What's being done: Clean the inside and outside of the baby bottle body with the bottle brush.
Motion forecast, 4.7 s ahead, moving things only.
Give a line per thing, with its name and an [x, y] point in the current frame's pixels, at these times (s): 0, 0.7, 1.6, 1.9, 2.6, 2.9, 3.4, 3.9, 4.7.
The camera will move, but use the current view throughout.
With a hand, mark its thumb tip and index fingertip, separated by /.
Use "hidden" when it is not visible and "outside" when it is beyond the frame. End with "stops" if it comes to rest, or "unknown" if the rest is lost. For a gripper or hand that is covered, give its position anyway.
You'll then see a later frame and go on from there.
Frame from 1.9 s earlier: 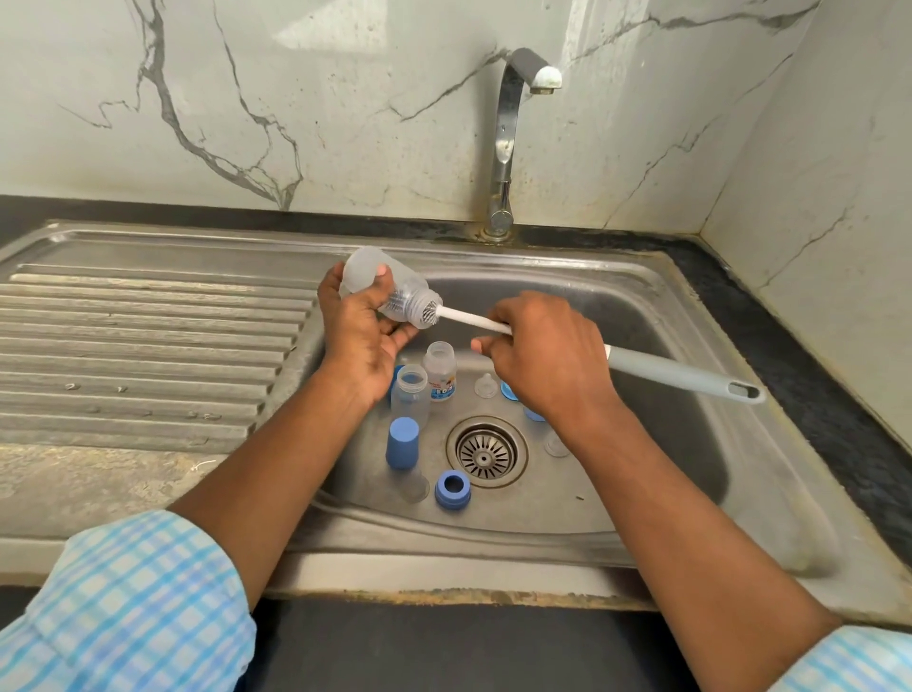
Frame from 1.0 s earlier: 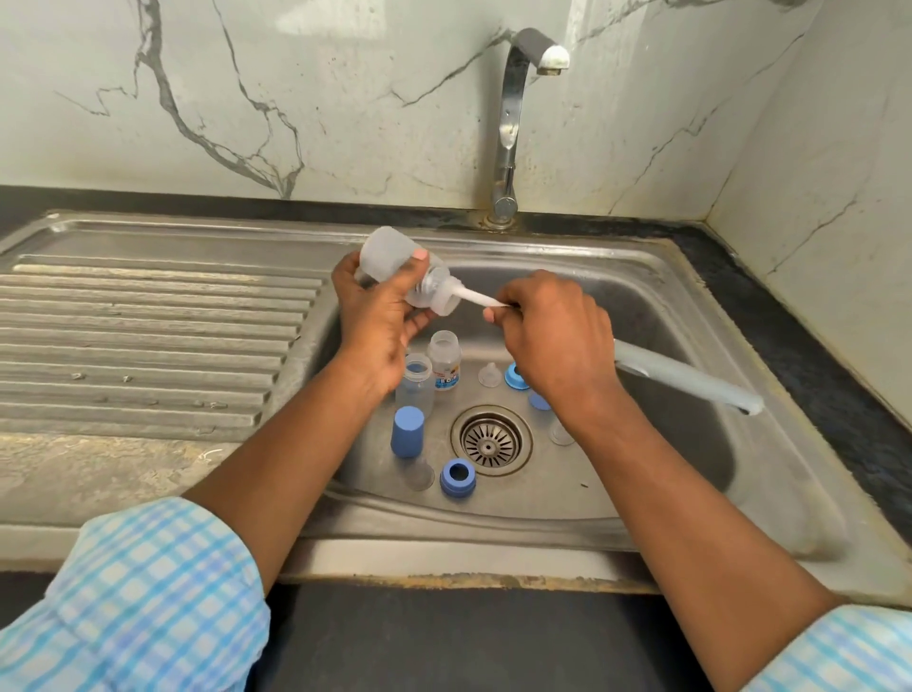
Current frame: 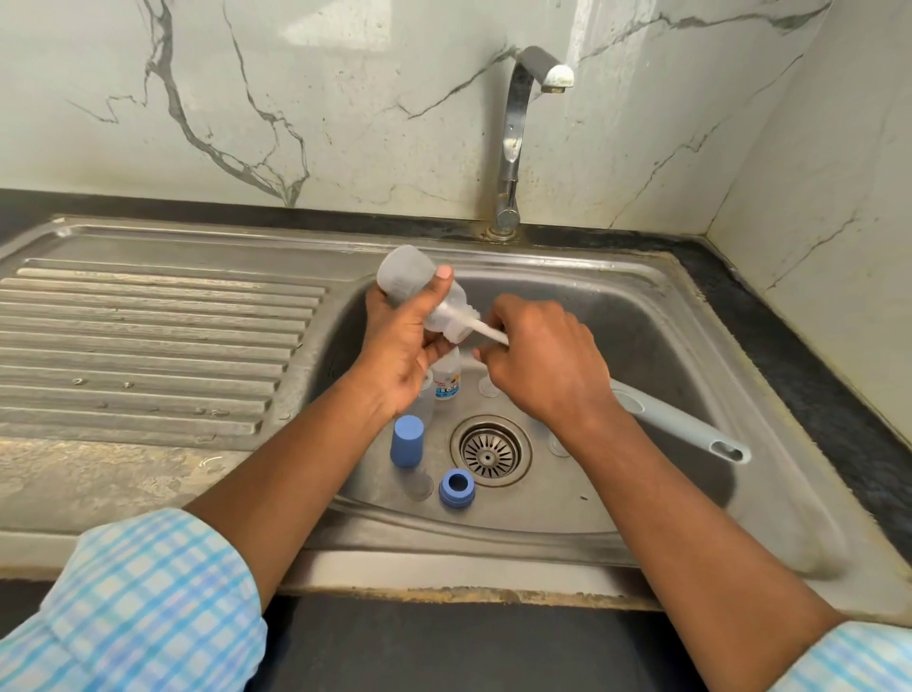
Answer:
translucent plastic baby bottle: [428, 291] [397, 272] [437, 294] [385, 289] [406, 281] [453, 277] [413, 287] [395, 291] [367, 293]
long-handled bottle brush: [577, 375] [605, 336] [585, 381] [577, 371] [606, 347] [599, 376] [584, 361] [592, 346] [588, 342]
left hand: [448, 269]/[425, 275] [385, 276]/[384, 263] [448, 287]/[423, 269] [398, 278]/[368, 278] [399, 271]/[402, 269] [448, 290]/[445, 267] [406, 255]/[411, 275] [382, 257]/[373, 276] [350, 254]/[345, 277]
right hand: [479, 338]/[491, 330] [511, 316]/[524, 326] [484, 325]/[504, 348] [472, 331]/[487, 342] [504, 318]/[515, 319] [506, 321]/[511, 333] [495, 325]/[496, 319] [498, 319]/[493, 310] [491, 317]/[487, 315]

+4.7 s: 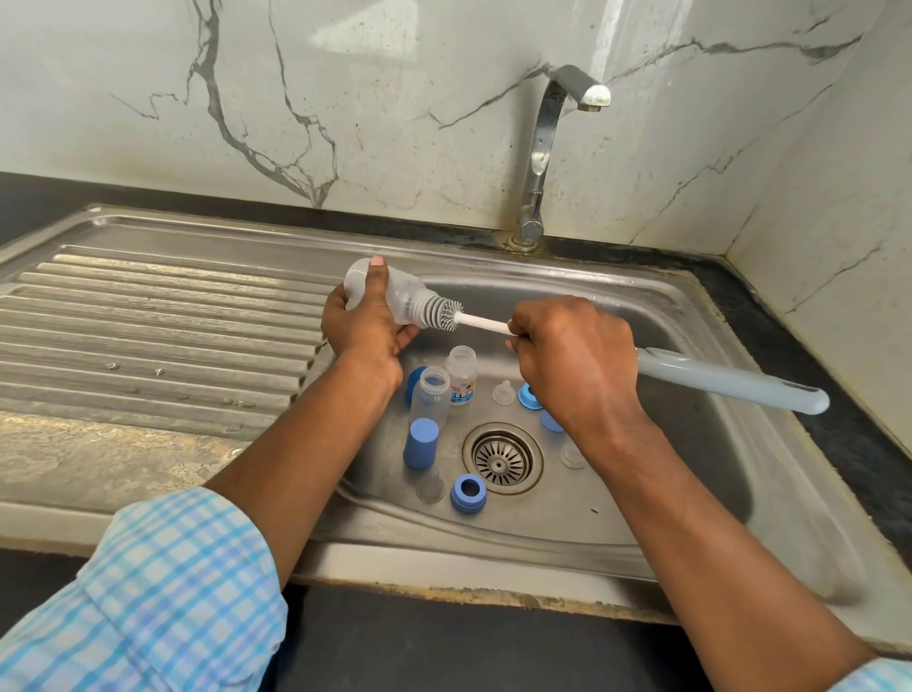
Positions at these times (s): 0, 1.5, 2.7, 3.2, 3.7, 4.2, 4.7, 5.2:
translucent plastic baby bottle: [393, 295] [415, 300] [417, 288] [417, 279] [478, 283] [378, 288] [403, 287] [409, 296]
long-handled bottle brush: [613, 355] [597, 397] [605, 379] [618, 370] [597, 403] [638, 389] [621, 387] [619, 381]
left hand: [381, 257]/[372, 279] [419, 278]/[383, 287] [427, 262]/[412, 277] [406, 261]/[418, 277] [463, 288]/[468, 267] [399, 268]/[371, 280] [432, 274]/[423, 282] [439, 283]/[429, 292]
right hand: [517, 326]/[513, 324] [505, 352]/[509, 348] [513, 334]/[515, 331] [520, 329]/[532, 333] [520, 330]/[533, 364] [533, 346]/[530, 336] [514, 333]/[531, 368] [517, 325]/[538, 362]

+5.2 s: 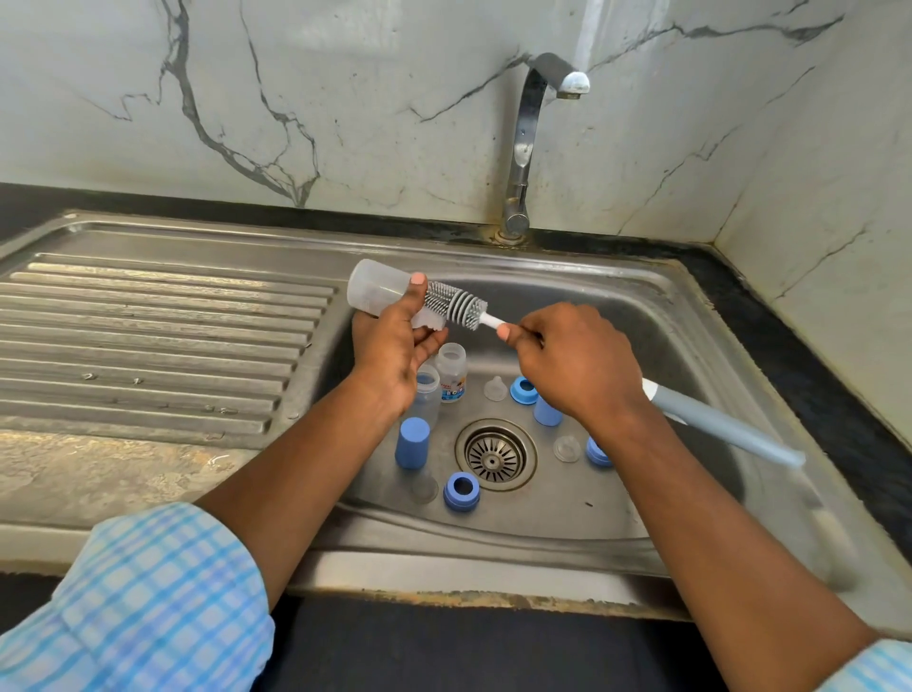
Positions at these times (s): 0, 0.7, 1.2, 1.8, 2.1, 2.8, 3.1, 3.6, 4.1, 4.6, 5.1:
translucent plastic baby bottle: [393, 294] [413, 281] [413, 278] [392, 271] [400, 272] [413, 272] [411, 272] [409, 256] [409, 271] [413, 259] [403, 270]
left hand: [423, 280]/[414, 290] [436, 283]/[433, 279] [433, 278]/[435, 273] [430, 275]/[427, 270] [434, 277]/[432, 274] [445, 285]/[442, 274] [444, 283]/[443, 272] [429, 278]/[421, 255] [428, 268]/[436, 266] [417, 270]/[425, 258] [422, 266]/[428, 262]
right hand: [502, 320]/[525, 357] [525, 308]/[552, 355] [524, 302]/[544, 348] [506, 312]/[533, 357] [513, 306]/[542, 353] [526, 307]/[550, 354] [522, 306]/[544, 352] [509, 308]/[541, 359] [522, 304]/[536, 350] [520, 304]/[530, 349] [516, 308]/[548, 356]

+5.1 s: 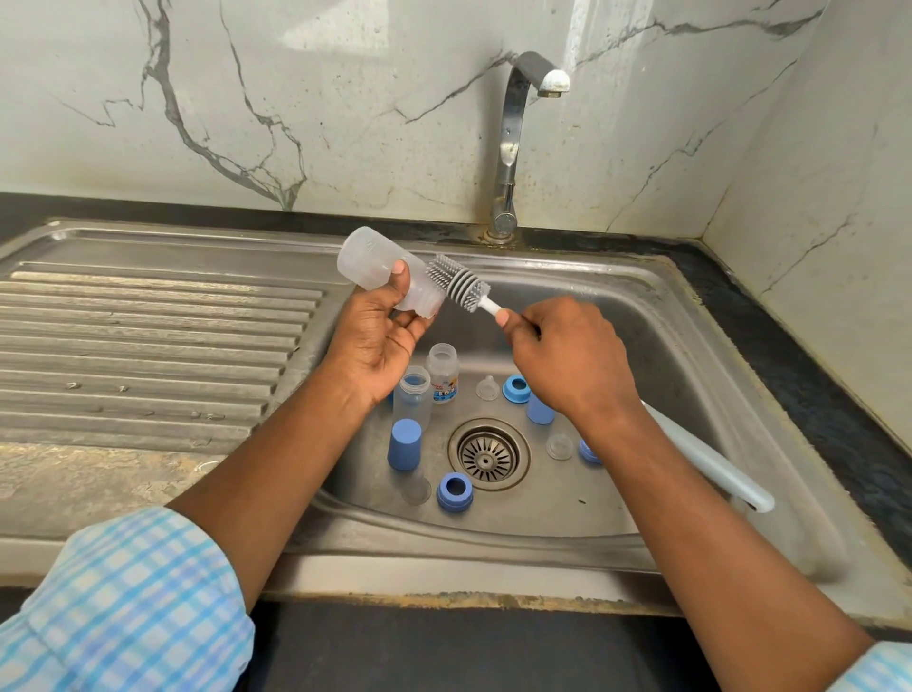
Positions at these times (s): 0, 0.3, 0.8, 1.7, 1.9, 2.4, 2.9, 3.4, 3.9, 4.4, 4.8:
translucent plastic baby bottle: [389, 271] [394, 263] [397, 264] [441, 275] [462, 273] [452, 272] [447, 272] [458, 276] [462, 273] [455, 279] [452, 278]
long-handled bottle brush: [596, 377] [597, 377] [588, 379] [598, 375] [623, 369] [582, 369] [603, 365] [612, 361] [587, 375] [579, 376] [619, 373]
left hand: [408, 267]/[414, 263] [410, 266]/[408, 249] [411, 269]/[417, 261] [430, 284]/[437, 279] [456, 299]/[442, 269] [455, 306]/[439, 271] [469, 301]/[432, 266] [463, 299]/[438, 281] [450, 282]/[443, 265] [441, 278]/[446, 283] [429, 265]/[433, 268]
right hand: [503, 307]/[535, 355] [508, 301]/[528, 352] [509, 293]/[519, 340] [529, 292]/[535, 328] [548, 287]/[552, 325] [494, 308]/[500, 337] [514, 297]/[530, 332] [529, 296]/[538, 338] [508, 302]/[512, 335] [499, 310]/[515, 352] [522, 303]/[546, 347]

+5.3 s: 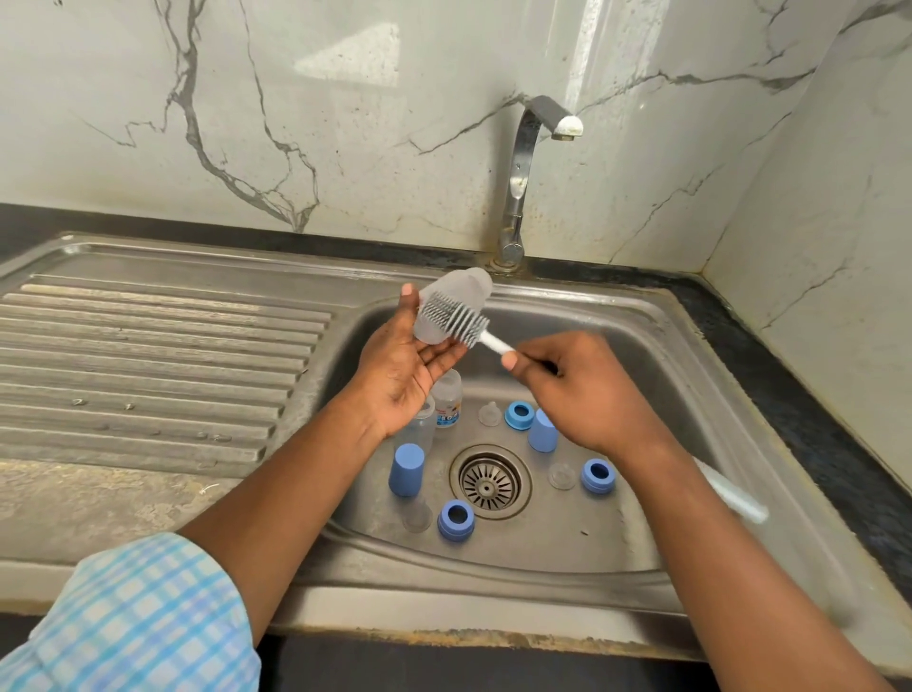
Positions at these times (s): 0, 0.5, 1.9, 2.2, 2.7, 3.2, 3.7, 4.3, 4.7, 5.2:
long-handled bottle brush: [593, 405] [587, 393] [597, 401] [624, 398] [597, 402] [592, 402] [600, 401] [590, 404] [585, 408] [615, 396]
left hand: [413, 288]/[449, 303] [416, 287]/[456, 306] [436, 292]/[462, 309] [438, 294]/[471, 317] [416, 293]/[462, 316] [408, 289]/[453, 308] [418, 303]/[458, 321] [419, 288]/[461, 324] [405, 286]/[450, 318] [407, 292]/[456, 320]
right hand: [504, 353]/[523, 393] [514, 338]/[533, 377] [515, 338]/[537, 383] [545, 325]/[561, 371] [510, 344]/[531, 384] [508, 342]/[531, 383] [514, 339]/[538, 383] [499, 349]/[519, 389] [494, 358]/[521, 402] [535, 327]/[546, 366]

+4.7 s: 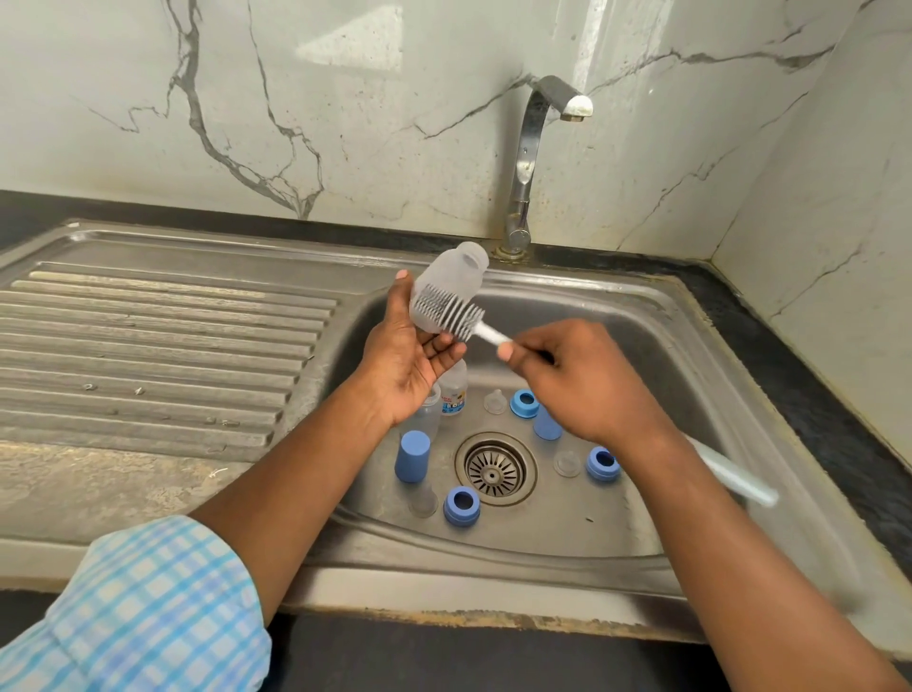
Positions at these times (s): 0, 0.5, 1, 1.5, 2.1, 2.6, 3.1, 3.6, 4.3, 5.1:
translucent plastic baby bottle: [449, 287] [453, 290] [458, 304] [459, 308] [470, 327] [455, 323] [442, 312] [447, 314] [437, 314] [455, 316]
long-handled bottle brush: [593, 394] [622, 382] [617, 386] [642, 402] [631, 391] [623, 386] [624, 390] [637, 386] [621, 397] [638, 395]
left hand: [411, 271]/[457, 304] [413, 278]/[463, 306] [420, 287]/[479, 321] [491, 315]/[466, 296] [511, 343]/[480, 311] [495, 335]/[464, 308] [485, 322]/[460, 295] [488, 321]/[464, 296] [472, 312]/[461, 296] [494, 331]/[470, 300]
right hand: [501, 344]/[528, 388] [543, 313]/[553, 352] [533, 324]/[550, 365] [545, 326]/[557, 364] [542, 320]/[545, 348] [525, 334]/[530, 367] [525, 334]/[543, 377] [544, 326]/[555, 364] [531, 332]/[549, 374] [543, 330]/[549, 364]

